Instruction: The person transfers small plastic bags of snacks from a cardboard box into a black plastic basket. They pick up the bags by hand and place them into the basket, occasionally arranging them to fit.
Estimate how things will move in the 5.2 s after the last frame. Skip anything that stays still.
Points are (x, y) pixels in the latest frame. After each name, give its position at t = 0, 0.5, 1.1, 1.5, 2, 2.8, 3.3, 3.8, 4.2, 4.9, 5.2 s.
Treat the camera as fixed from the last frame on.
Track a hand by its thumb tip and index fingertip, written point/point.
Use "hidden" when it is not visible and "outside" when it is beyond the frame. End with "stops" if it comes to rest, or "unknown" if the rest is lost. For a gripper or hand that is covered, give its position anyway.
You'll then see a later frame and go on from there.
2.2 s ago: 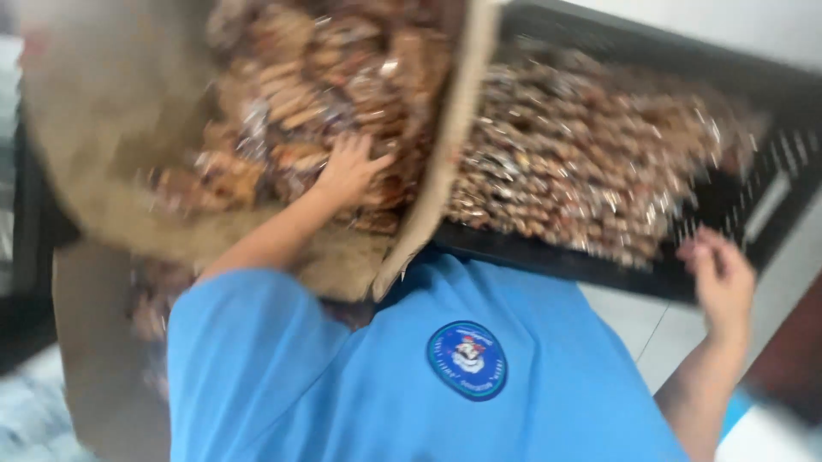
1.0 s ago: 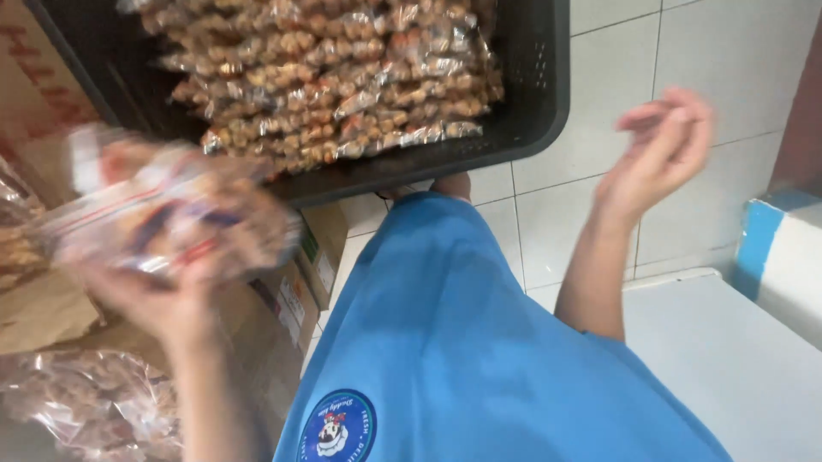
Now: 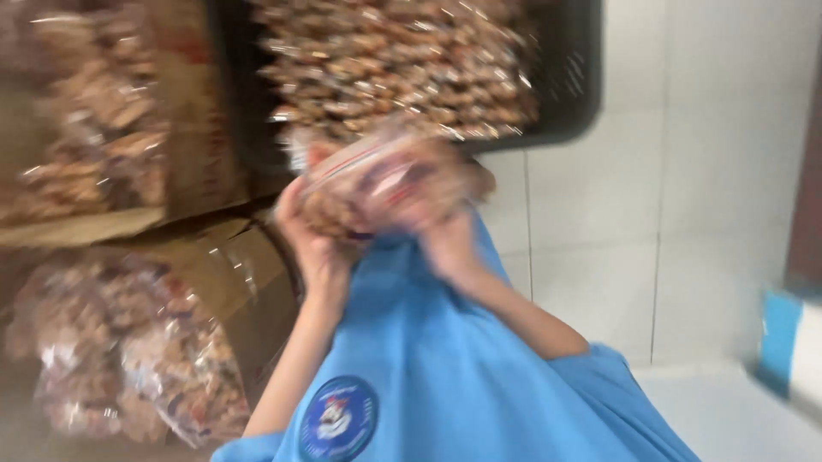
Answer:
clear bag of twisted snacks: (398, 182) (526, 91) (439, 66) (402, 14) (427, 56) (411, 78) (378, 78) (358, 81) (368, 73) (547, 6) outside
clear bag of twisted snacks: (321, 173) (408, 120) (328, 68) (374, 8) (360, 95) (365, 101) (362, 109) (356, 95) (363, 82) (539, 8) outside
left hand: (349, 236)/(260, 199) (415, 137)/(399, 117) (356, 77)/(293, 46) (397, 95)/(388, 6) (353, 110)/(360, 84) (371, 108)/(368, 91) (368, 119)/(360, 89) (349, 94)/(330, 54) (352, 88)/(321, 56) (464, 77)/(470, 45) (476, 74)/(499, 37)
right hand: (402, 215)/(406, 195) (545, 98)/(527, 91) (425, 39)/(447, 46) (447, 3)/(415, 1) (475, 28)/(446, 38) (425, 56)/(443, 46) (434, 22)/(432, 47) (350, 103)/(393, 26) (350, 102)/(431, 12) (518, 35)/outside (515, 26)/outside

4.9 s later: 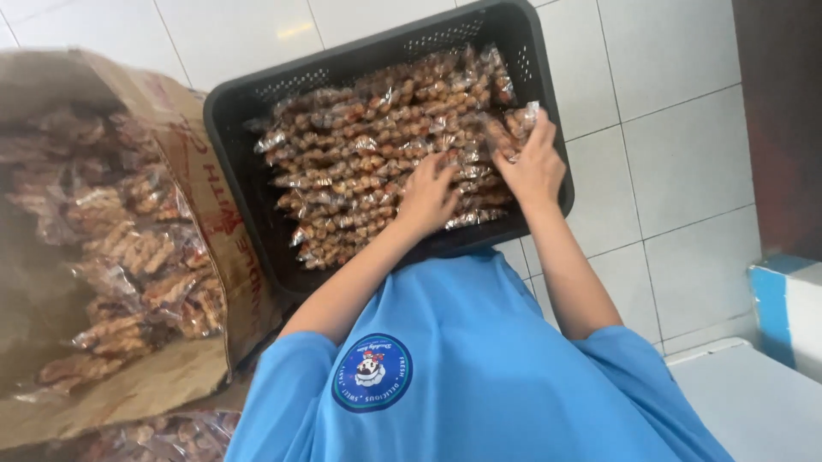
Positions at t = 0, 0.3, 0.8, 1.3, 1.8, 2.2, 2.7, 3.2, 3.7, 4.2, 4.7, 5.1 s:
clear bag of twisted snacks: (516, 133) (511, 115) (506, 107) (503, 118) (503, 121) (492, 117) (494, 123) hidden hidden hidden hidden hidden
clear bag of twisted snacks: (510, 136) (504, 117) (501, 109) (498, 121) (498, 125) (486, 120) (490, 126) hidden hidden hidden hidden hidden
clear bag of twisted snacks: hidden hidden hidden hidden hidden hidden hidden (123, 281) (222, 262) (331, 239) (373, 215) (364, 208)
left hand: (458, 190)/(458, 165) (464, 176)/(477, 145) (464, 180)/(475, 149) unknown
right hand: (497, 155)/(538, 110) (490, 140)/(529, 99) (489, 138)/(517, 94) (491, 142)/(512, 116) (487, 136)/(503, 117) (484, 136)/(500, 122) (487, 151)/(515, 127) (374, 179)/(380, 160) (217, 279)/(209, 238) (337, 246)/(332, 212) (367, 232)/(373, 177) (360, 227)/(382, 183)

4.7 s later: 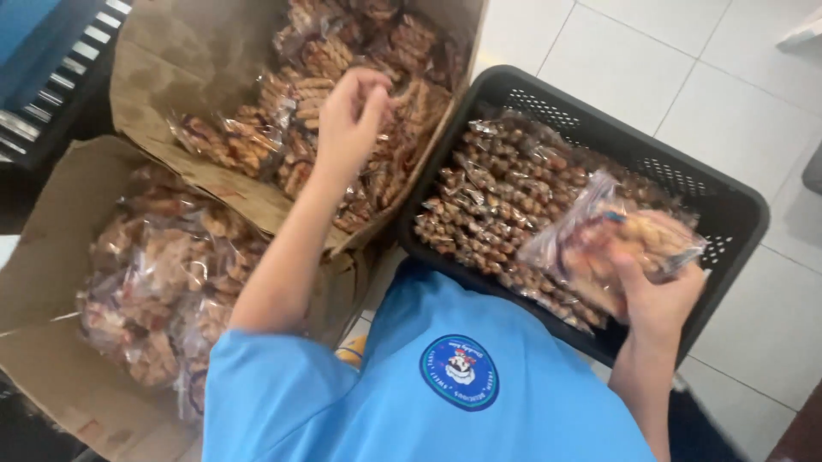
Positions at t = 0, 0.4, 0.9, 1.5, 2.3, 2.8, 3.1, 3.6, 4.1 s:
clear bag of twisted snacks: (616, 246) (611, 236) (587, 240) (565, 287) (594, 247) (598, 268) (585, 308) (589, 303) (667, 294)
clear bag of twisted snacks: hidden (398, 101) (382, 65) (503, 242) (603, 240) (608, 264) (593, 304) (595, 297) (671, 286)
left hand: (382, 94)/(392, 92) (406, 79)/(394, 77) (379, 51)/(380, 69) (503, 283)/(502, 249) (596, 303)/(625, 239) (620, 265)/(630, 203) (595, 309)/(597, 270) (591, 301)/(576, 263) (576, 288)/(575, 251)
right hand: (606, 253)/(643, 223) (611, 246)/(633, 231) (614, 243)/(605, 229) (597, 308)/(558, 251) (608, 257)/(633, 223) (571, 284)/(608, 257) (571, 316)/(596, 285) (604, 298)/(617, 286) (641, 291)/(693, 282)

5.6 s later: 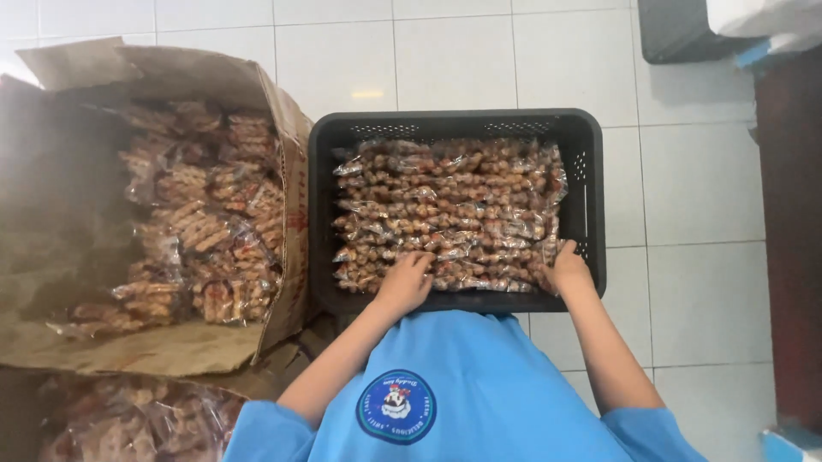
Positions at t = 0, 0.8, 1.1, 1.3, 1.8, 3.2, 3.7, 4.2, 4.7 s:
clear bag of twisted snacks: hidden hidden hidden hidden (167, 174) (473, 288) (447, 249) (456, 295) (513, 256)
clear bag of twisted snacks: hidden hidden hidden hidden hidden (233, 138) (221, 175) (417, 274) (404, 293)
left hand: (431, 276)/(433, 257) (234, 243)/(228, 216) (86, 227)/(82, 211) (118, 212)/(120, 205) (197, 181)/(169, 170) (243, 126)/(232, 140) (213, 197)/(188, 161) (405, 282)/(395, 259) (360, 280)/(382, 287)
right hand: (539, 265)/(568, 251) (545, 283)/(549, 268) (531, 284)/(550, 272) (546, 285)/(555, 273) (531, 279)/(536, 277) (473, 282)/(489, 271) (461, 245)/(450, 228) (463, 316)/(448, 259) (526, 239)/(517, 227)

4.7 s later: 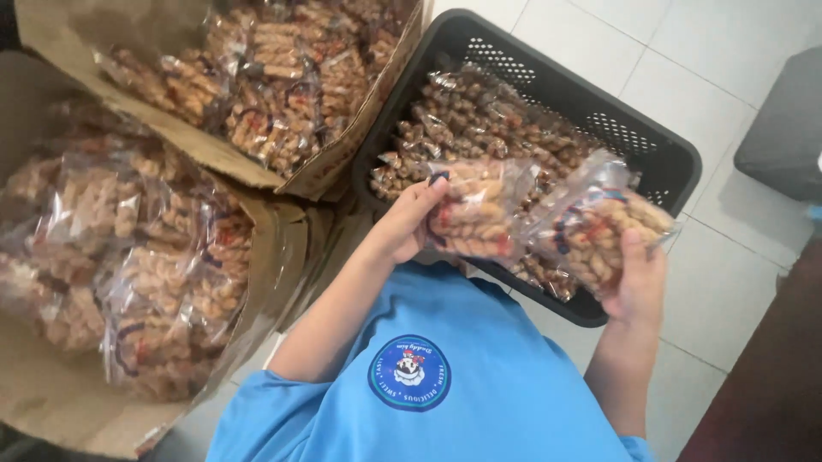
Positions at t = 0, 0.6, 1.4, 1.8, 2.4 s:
clear bag of twisted snacks: (601, 231) (528, 253) (454, 248) (432, 187) (384, 182)
clear bag of twisted snacks: (478, 208) (528, 241) (452, 240) (429, 182) (381, 178)
left hand: (447, 171)/(458, 192) (483, 234)/(524, 269) (433, 249)/(417, 225) (247, 183)/(260, 173) outside
right hand: (630, 219)/(621, 206) (560, 263)/(527, 218) (442, 275)/(474, 224) (432, 196)/(460, 156) (381, 192)/(383, 155)

